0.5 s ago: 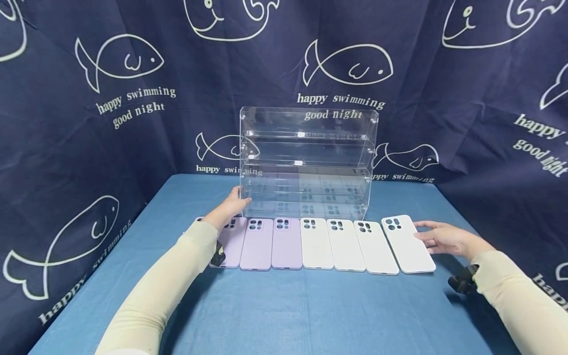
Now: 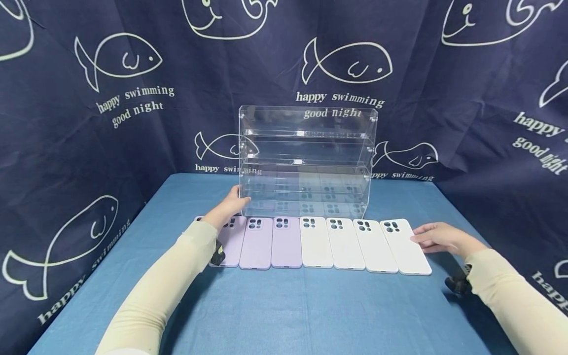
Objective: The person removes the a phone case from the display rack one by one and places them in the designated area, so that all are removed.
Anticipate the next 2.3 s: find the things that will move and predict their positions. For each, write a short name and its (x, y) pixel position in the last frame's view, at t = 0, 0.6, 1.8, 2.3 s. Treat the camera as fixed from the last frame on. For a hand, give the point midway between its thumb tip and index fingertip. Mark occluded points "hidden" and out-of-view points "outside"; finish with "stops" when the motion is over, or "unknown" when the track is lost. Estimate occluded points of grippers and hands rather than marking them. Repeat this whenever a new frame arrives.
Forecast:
right hand: (419, 238) (419, 239) (416, 228) (403, 195)

